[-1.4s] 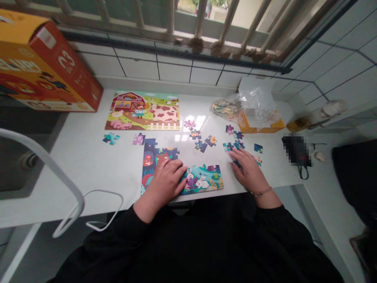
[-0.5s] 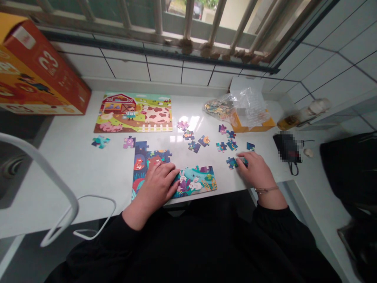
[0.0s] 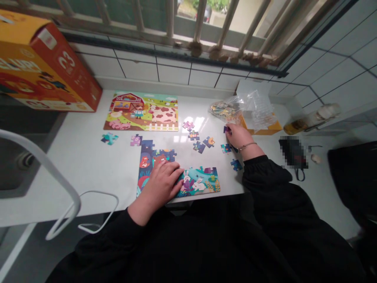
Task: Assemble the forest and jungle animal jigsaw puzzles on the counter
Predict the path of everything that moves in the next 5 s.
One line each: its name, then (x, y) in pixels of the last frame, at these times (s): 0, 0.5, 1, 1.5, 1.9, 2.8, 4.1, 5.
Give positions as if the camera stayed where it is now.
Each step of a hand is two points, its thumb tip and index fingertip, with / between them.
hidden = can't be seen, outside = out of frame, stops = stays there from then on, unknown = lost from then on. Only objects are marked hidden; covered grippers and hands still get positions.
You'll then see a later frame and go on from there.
dark purple edge puzzle piece: (227, 130) (229, 135) (213, 156) (210, 161) stops
pink-purple puzzle piece: (188, 126) (188, 126) (188, 126) (188, 126) (188, 126) (188, 126) (186, 124) (202, 150)
light purple puzzle piece with dark edge: (136, 141) (136, 141) (136, 141) (136, 141) (136, 141) (136, 141) (126, 149) (186, 182)
left hand: (181, 180)/(184, 171) (181, 180)/(185, 172) (181, 180)/(184, 171) (181, 180)/(184, 171) (181, 179)/(184, 171) (165, 166)/(168, 159) (129, 151)/(127, 143) (187, 183)/(193, 179)
right hand: (227, 133)/(225, 127) (227, 137)/(227, 135) (215, 156)/(218, 159) (213, 160)/(217, 166) (214, 163)/(215, 164) (217, 173)/(215, 173) (189, 127)/(187, 120) (199, 150)/(201, 146)

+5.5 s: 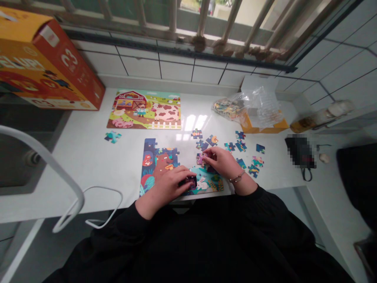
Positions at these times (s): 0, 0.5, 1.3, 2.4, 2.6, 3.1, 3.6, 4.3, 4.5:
pink-purple puzzle piece: (203, 159) (210, 159) (213, 164) (212, 164) (212, 165) (204, 167) (192, 170) (191, 170) (187, 169)
left hand: (192, 182)/(197, 177) (191, 182)/(197, 176) (192, 178)/(194, 173) (192, 178)/(194, 172) (190, 176)/(193, 169) (188, 176)/(192, 166) (189, 175)/(192, 163) (186, 176)/(189, 164) (183, 175)/(186, 165)
right hand: (204, 158)/(204, 155) (213, 156)/(211, 156) (221, 166)/(218, 160) (216, 171)/(214, 162) (217, 171)/(216, 163) (209, 172)/(208, 165) (195, 176)/(194, 169) (196, 185)/(193, 180) (194, 184)/(190, 180)

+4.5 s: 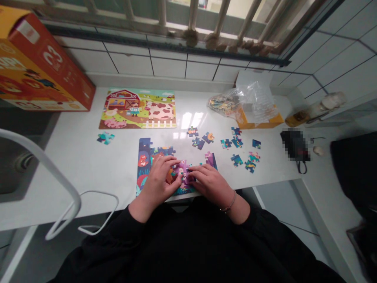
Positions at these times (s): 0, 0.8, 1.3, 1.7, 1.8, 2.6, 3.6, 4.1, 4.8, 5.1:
pink-purple puzzle piece: (184, 167) (209, 156) (208, 147) (207, 147) (208, 146) hidden (208, 149) stops
light purple puzzle piece with dark edge: (186, 178) (188, 177) (188, 177) (188, 177) (189, 177) (190, 167) (201, 149) stops
left hand: (180, 174)/(182, 164) (187, 182)/(189, 175) (187, 182)/(189, 175) (187, 182)/(189, 175) (187, 182)/(189, 175) (189, 172)/(189, 168) (201, 156)/(201, 151) (198, 157)/(201, 151) (192, 165)/(194, 158) (191, 165)/(194, 159)
right hand: (191, 183)/(187, 179) (209, 158)/(207, 155) (209, 151)/(204, 151) (213, 150)/(205, 150) (214, 150)/(205, 150) (204, 149)/(195, 147) (211, 156)/(203, 149) (235, 149)/(232, 144) (251, 158)/(258, 153) (251, 154)/(253, 147)

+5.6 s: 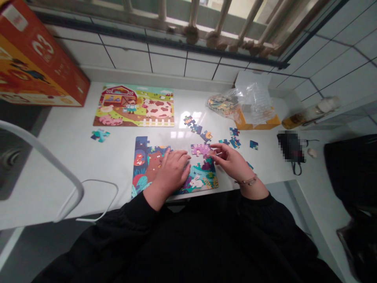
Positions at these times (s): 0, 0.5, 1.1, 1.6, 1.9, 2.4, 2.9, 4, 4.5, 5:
teal, pink and yellow puzzle piece: (209, 152) (199, 157) (199, 157) (200, 156) (199, 156) (199, 156) (199, 156) hidden (199, 156) (199, 156)
left hand: (189, 165)/(191, 160) (192, 169)/(194, 160) (193, 171)/(197, 164) (193, 170)/(198, 163) (194, 171)/(199, 163) (194, 171)/(199, 161) (194, 171)/(199, 163) (194, 172)/(198, 166) stops
right hand: (210, 156)/(209, 149) (199, 157)/(199, 156) (203, 159)/(201, 157) (202, 161)/(200, 157) (201, 163)/(200, 157) (201, 164)/(201, 158) (203, 164)/(201, 159) (201, 165)/(197, 153) (228, 149)/(230, 146) (225, 149)/(228, 148)

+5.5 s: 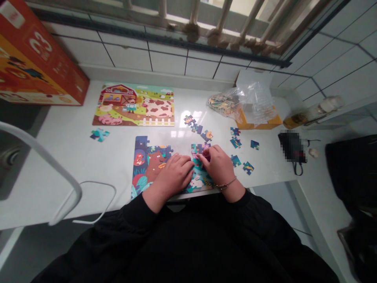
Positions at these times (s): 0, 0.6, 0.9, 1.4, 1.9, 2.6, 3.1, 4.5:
teal and navy puzzle piece: (199, 149) (196, 143) (196, 142) (190, 143) (187, 147) (188, 148) (177, 152) (177, 152)
left hand: (193, 171)/(195, 167) (192, 171)/(193, 169) (192, 171)/(193, 169) (191, 170)/(193, 168) (190, 168)/(192, 159) (194, 171)/(194, 156) (193, 170)/(192, 155) (191, 169)/(191, 158)
right hand: (200, 154)/(204, 154) (204, 147)/(196, 146) (203, 144)/(196, 145) (191, 153)/(192, 147) (192, 156)/(188, 155) (204, 161)/(198, 154) (197, 159)/(192, 150) (235, 147)/(239, 140)

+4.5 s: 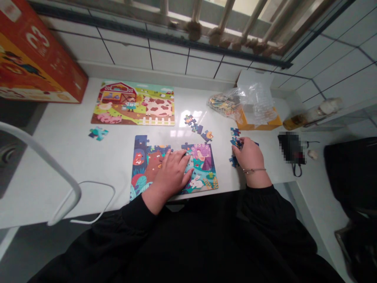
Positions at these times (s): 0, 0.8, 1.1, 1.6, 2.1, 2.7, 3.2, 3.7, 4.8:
partly assembled forest animal puzzle: (173, 170) (173, 172) (165, 173) stops
dark blue patterned puzzle piece: (237, 143) (235, 147) (232, 148) (205, 152) (197, 148) (197, 151) (190, 148) (185, 140) (185, 140)
left hand: (192, 169)/(192, 158) (185, 172)/(181, 173) (178, 173)/(174, 173) stops
right hand: (235, 147)/(240, 140) (236, 150)/(240, 146) (232, 151)/(235, 147) (207, 157)/(208, 149) (197, 154)/(199, 145) (198, 150)/(200, 148) (196, 152)/(187, 151) (184, 144)/(188, 140) (186, 147)/(186, 147)

